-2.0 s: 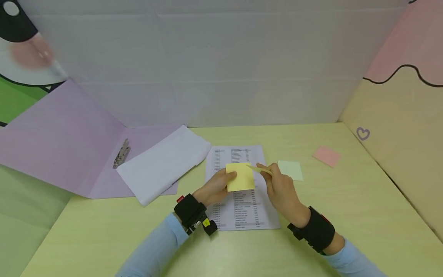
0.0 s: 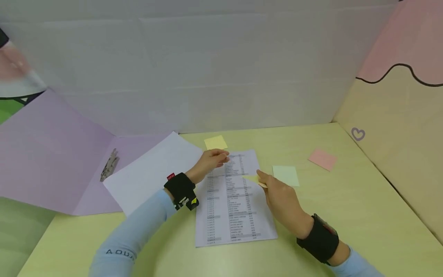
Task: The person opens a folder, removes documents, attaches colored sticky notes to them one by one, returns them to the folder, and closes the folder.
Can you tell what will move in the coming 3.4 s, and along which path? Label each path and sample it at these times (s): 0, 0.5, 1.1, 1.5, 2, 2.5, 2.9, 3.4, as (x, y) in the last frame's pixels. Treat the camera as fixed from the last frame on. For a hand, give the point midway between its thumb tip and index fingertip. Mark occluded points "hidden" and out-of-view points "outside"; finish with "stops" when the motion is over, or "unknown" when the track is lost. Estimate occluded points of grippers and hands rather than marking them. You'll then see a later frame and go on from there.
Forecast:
single yellow sticky note: hidden (247, 186) (247, 193) (248, 198) (244, 206) (233, 199) (232, 185) (233, 183)

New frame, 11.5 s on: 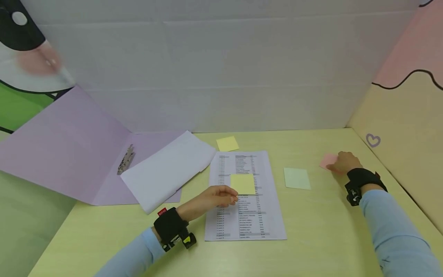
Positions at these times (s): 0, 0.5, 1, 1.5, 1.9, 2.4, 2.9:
pink sticky note pad: hidden (329, 167) (309, 160) (257, 178) (250, 187) (252, 194) (244, 189)

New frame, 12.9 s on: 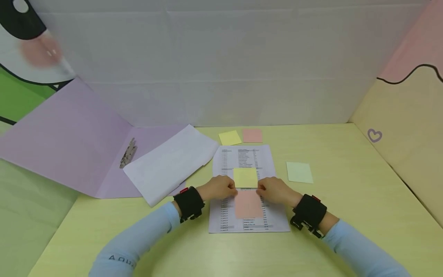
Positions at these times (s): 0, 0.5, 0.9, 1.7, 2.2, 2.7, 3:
right hand: (252, 192) (251, 192) (252, 191) (253, 191) (253, 191) (241, 189) (239, 187)

